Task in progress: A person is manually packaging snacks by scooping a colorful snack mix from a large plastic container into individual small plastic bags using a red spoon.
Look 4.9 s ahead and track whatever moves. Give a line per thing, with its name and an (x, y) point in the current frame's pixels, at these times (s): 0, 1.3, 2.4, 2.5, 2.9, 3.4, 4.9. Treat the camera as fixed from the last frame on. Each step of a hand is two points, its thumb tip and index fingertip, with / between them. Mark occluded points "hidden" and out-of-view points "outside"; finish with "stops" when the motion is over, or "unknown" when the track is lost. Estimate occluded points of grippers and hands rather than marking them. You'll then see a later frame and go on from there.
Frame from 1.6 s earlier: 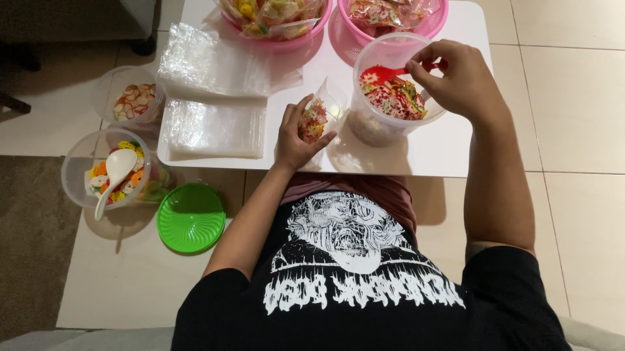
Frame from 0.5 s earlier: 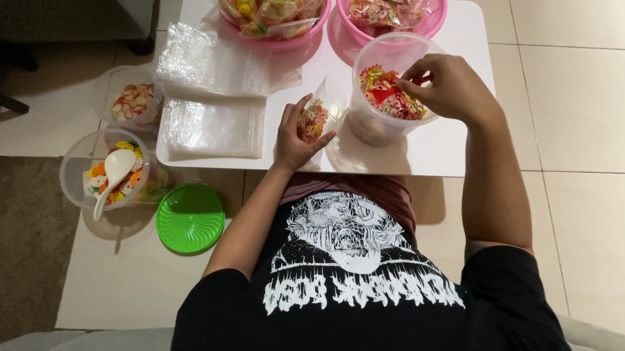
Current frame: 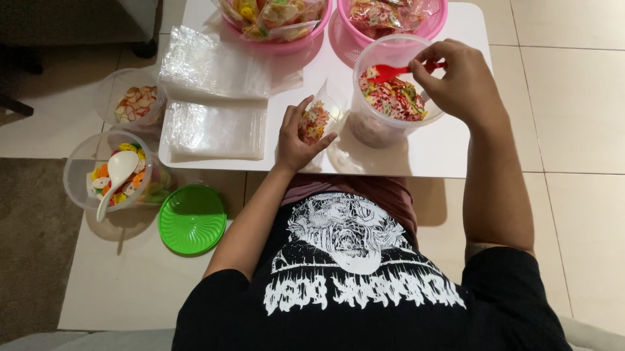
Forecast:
red plastic spoon: (404, 69) (395, 87) (385, 70) (384, 66) (410, 103) (402, 77) (409, 105)
right hand: (411, 66)/(416, 70) (406, 80)/(404, 84) (390, 67)/(401, 66) (390, 63)/(399, 62) (408, 110)/(409, 106) (406, 76)/(407, 77) (426, 98)/(420, 108)

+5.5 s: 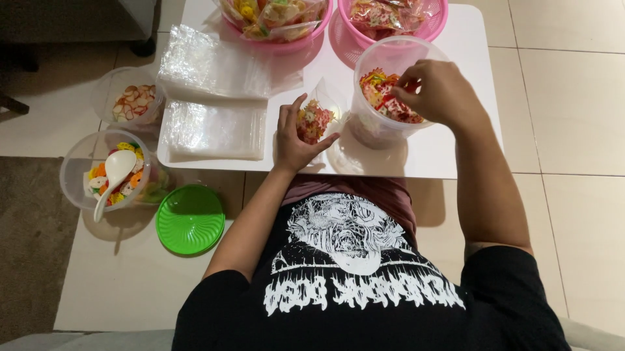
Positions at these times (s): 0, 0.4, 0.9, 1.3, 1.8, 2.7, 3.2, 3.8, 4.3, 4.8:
red plastic spoon: (400, 92) (398, 77) (397, 77) (402, 85) (393, 61) (402, 93) (400, 83) (396, 78) (399, 88) (398, 70)
right hand: (395, 92)/(402, 92) (402, 76)/(404, 76) (402, 74)/(407, 76) (404, 82)/(409, 83) (398, 59)/(408, 61) (416, 86)/(413, 88) (399, 82)/(402, 82) (400, 75)/(399, 77) (402, 84)/(407, 87) (406, 67)/(411, 68)

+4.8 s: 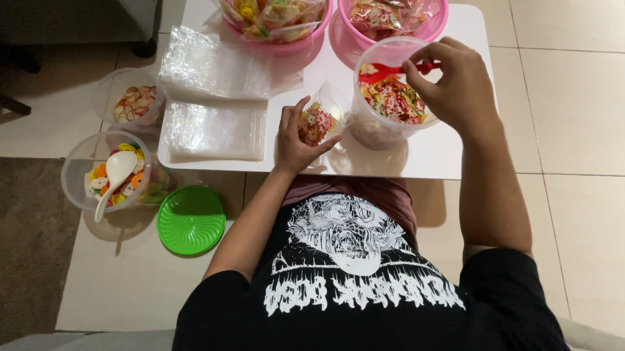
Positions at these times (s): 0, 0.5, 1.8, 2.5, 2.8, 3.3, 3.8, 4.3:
red plastic spoon: (398, 70) (402, 83) (401, 67) (397, 98) (418, 88) (469, 58) (471, 69) (471, 69)
large clear container of snack mix: (395, 93) (395, 93) (395, 93) (395, 93) (401, 89) (453, 69) (458, 78) (458, 78)
small clear bag of snack mix: (320, 119) (320, 120) (320, 119) (316, 116) (310, 108) (312, 111) (340, 115) (345, 112)
left hand: (338, 140)/(308, 99) (338, 140)/(308, 99) (337, 140)/(308, 99) (334, 137)/(299, 94) (328, 130)/(293, 98) (338, 138)/(303, 107) (350, 140)/(339, 111) (345, 143)/(343, 117)
right hand: (406, 67)/(411, 68) (411, 78)/(413, 78) (409, 62)/(414, 65) (408, 92)/(408, 78) (369, 124)/(376, 116) (419, 104)/(441, 85) (338, 142)/(344, 127) (341, 140)/(347, 131)

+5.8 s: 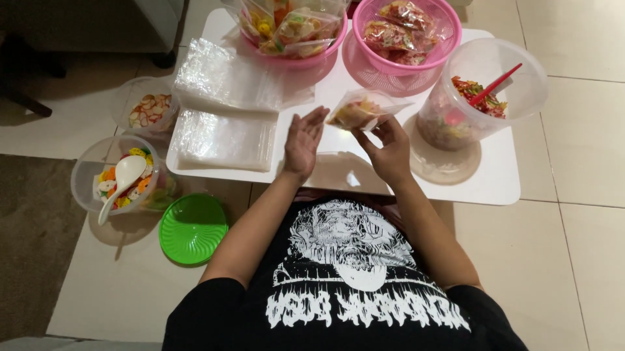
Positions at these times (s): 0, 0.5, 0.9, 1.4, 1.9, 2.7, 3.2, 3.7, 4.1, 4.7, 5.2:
small clear bag of snack mix: (359, 112) (349, 119) (352, 114) (350, 118) (348, 119) (337, 116) (341, 118) (348, 131) (349, 130) (366, 114) (355, 124)
left hand: (295, 115)/(322, 106) (313, 123)/(326, 110) (336, 142)/(328, 112) (343, 138)/(342, 122) (348, 147)/(336, 126) (339, 133)/(334, 120) (341, 141)/(337, 125) (343, 149)/(342, 131) (340, 146)/(340, 126) (301, 118)/(323, 110) (321, 125)/(333, 114)
right hand: (348, 134)/(366, 125) (345, 143)/(352, 126) (351, 144)/(357, 122) (356, 139)/(355, 127) (345, 144)/(349, 132) (341, 148)/(352, 130) (348, 144)/(352, 129) (343, 152)/(349, 140) (338, 153)/(348, 142) (359, 126)/(364, 116) (345, 141)/(353, 140)

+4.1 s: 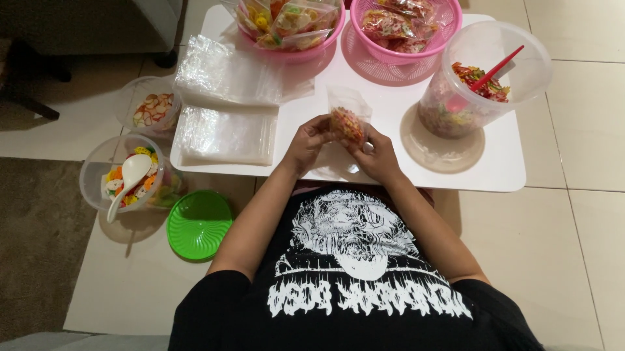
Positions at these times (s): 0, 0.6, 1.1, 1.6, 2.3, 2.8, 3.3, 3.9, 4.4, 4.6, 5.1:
small clear bag of snack mix: (349, 121) (365, 104) (355, 115) (354, 116) (360, 115) (349, 115) (344, 118) (356, 116) (339, 120) (339, 117) (341, 123)
left hand: (340, 137)/(339, 117) (300, 111)/(322, 101) (320, 116)/(332, 105) (329, 121)/(331, 103) (318, 117)/(327, 103) (323, 123)/(331, 109) (326, 121)/(333, 108) (325, 122)/(332, 107) (357, 147)/(332, 107) (360, 144)/(330, 97) (360, 149)/(335, 98)
right hand: (338, 144)/(348, 133) (358, 115)/(363, 106) (346, 132)/(353, 131) (347, 135)/(358, 111) (349, 134)/(362, 117) (339, 144)/(351, 126) (340, 145)/(350, 133) (337, 139)/(353, 126) (329, 165)/(343, 149) (356, 152)/(356, 131) (447, 87)/(462, 90)

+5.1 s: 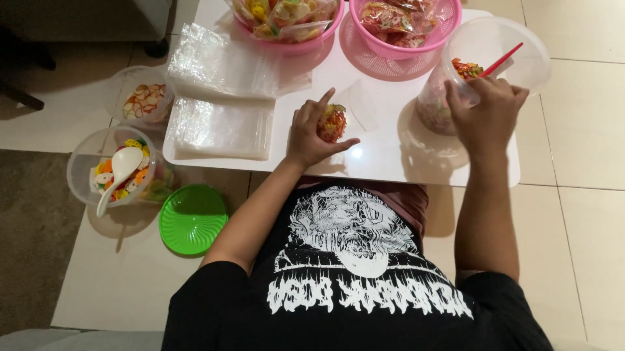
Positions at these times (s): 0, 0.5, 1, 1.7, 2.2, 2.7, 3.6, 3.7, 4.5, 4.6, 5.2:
red plastic spoon: (500, 61) (440, 94) (439, 80) (430, 88) (439, 85) (440, 71) (442, 74) (439, 95) (438, 77) (437, 74) (423, 65)
large clear container of snack mix: (482, 73) (429, 94) stops
right hand: (446, 83)/(460, 86) (431, 92)/(429, 79) (462, 76)/(459, 91) (446, 88)/(446, 95) (452, 81)/(457, 85) (454, 68)/(459, 76) (447, 69)/(458, 70) (443, 91)/(451, 88) (448, 74)/(452, 77) (449, 71)/(452, 75) (430, 60)/(444, 64)

